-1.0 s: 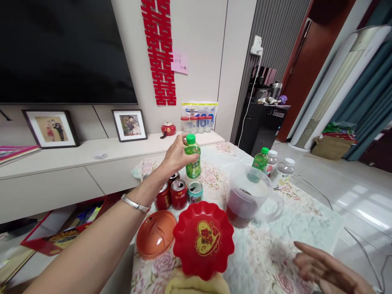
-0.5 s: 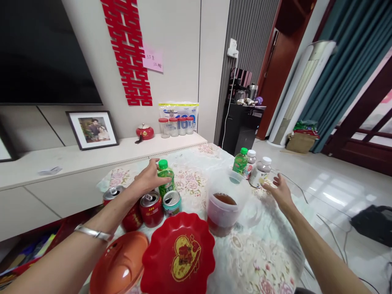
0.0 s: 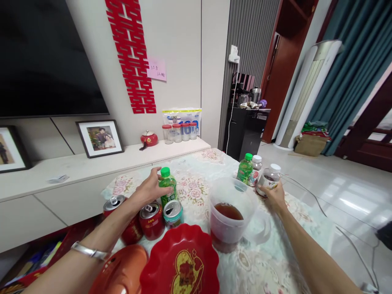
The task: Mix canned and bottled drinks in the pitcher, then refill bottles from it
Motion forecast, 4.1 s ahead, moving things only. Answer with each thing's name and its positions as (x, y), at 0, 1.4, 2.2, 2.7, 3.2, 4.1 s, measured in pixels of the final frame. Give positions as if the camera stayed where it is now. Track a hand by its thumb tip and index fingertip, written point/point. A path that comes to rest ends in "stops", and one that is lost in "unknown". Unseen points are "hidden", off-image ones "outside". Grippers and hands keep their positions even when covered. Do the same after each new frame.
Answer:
clear bottle with white and yellow label: hidden outside outside outside (290, 222) (268, 203)
left hand: (173, 187)/(163, 169) outside/(249, 272) (244, 287)/(238, 246) (221, 270)/(220, 247) outside outside

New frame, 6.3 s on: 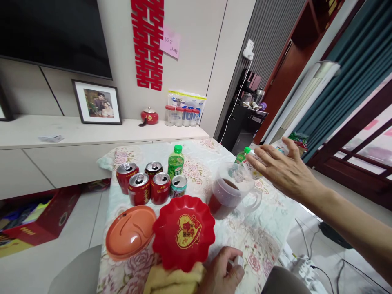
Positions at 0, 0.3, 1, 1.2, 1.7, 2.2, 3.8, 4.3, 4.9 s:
clear bottle with white and yellow label: hidden (266, 167) (254, 265) (247, 266) (239, 268) (220, 260) (200, 178) (201, 173) (198, 175)
clear bottle with red floral label: (252, 161) (252, 161) (252, 161) (252, 161) (252, 161) (252, 161) (252, 161) (250, 160) (262, 176)
white bottle cap: (238, 261) (238, 262) (220, 230) (220, 236) (218, 238) (217, 229) (203, 160) (206, 156) (201, 161)
white bottle cap: (254, 153) (254, 153) (254, 153) (254, 153) (254, 153) (254, 153) (254, 153) (253, 152) (270, 165)
left hand: (238, 272)/(240, 257) (239, 274)/(241, 258) (224, 238)/(221, 219) (231, 248)/(224, 224) (229, 255)/(230, 231) (231, 259)/(228, 212) (207, 167)/(205, 151) (208, 163)/(207, 152) (204, 171)/(200, 153)

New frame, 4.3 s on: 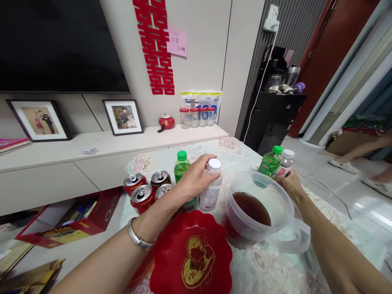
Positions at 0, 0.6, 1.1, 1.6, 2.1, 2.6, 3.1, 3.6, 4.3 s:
clear bottle with red floral label: (284, 166) (309, 194) outside hidden hidden hidden hidden hidden (356, 248)
white bottle cap: (214, 164) (210, 170) stops
white bottle cap: (288, 154) (324, 176) outside hidden hidden hidden hidden outside outside
left hand: (218, 174)/(217, 159) (214, 183)/(210, 159) outside/(306, 274) unknown
right hand: (275, 169)/(276, 167) (288, 199)/(298, 193) outside/(320, 290) unknown

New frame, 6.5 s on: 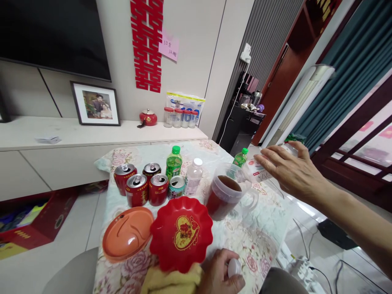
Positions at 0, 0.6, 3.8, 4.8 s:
clear bottle with red floral label: (265, 166) (282, 211) (189, 158) (189, 163)
green bottle with leafy label: (239, 162) (239, 162) (241, 162) (287, 279)
white bottle cap: (234, 268) (226, 242) hidden (191, 152)
green bottle cap: (244, 151) (244, 151) (246, 152) (303, 253)
left hand: (239, 284)/(235, 262) (237, 257)/(228, 234) (197, 156)/(193, 152) (281, 256)/(307, 259)
right hand: (280, 166)/(256, 159) (282, 231)/(268, 199) (231, 167)/(237, 164) outside/(239, 253)

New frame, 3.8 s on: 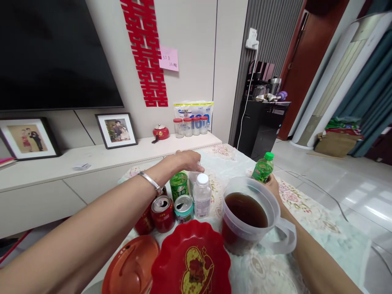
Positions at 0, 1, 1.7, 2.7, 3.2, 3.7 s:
green bottle with leafy label: (262, 171) outside outside outside outside (332, 220)
green bottle cap: (269, 156) outside (233, 272) (242, 292) (209, 249) (218, 281)
right hand: (251, 177)/(259, 172) outside outside outside outside/(290, 291) (351, 246)/(334, 204)

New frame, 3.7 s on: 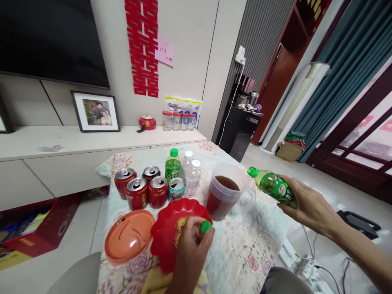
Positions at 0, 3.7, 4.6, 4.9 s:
green bottle with leafy label: (274, 186) hidden (265, 168) (263, 170)

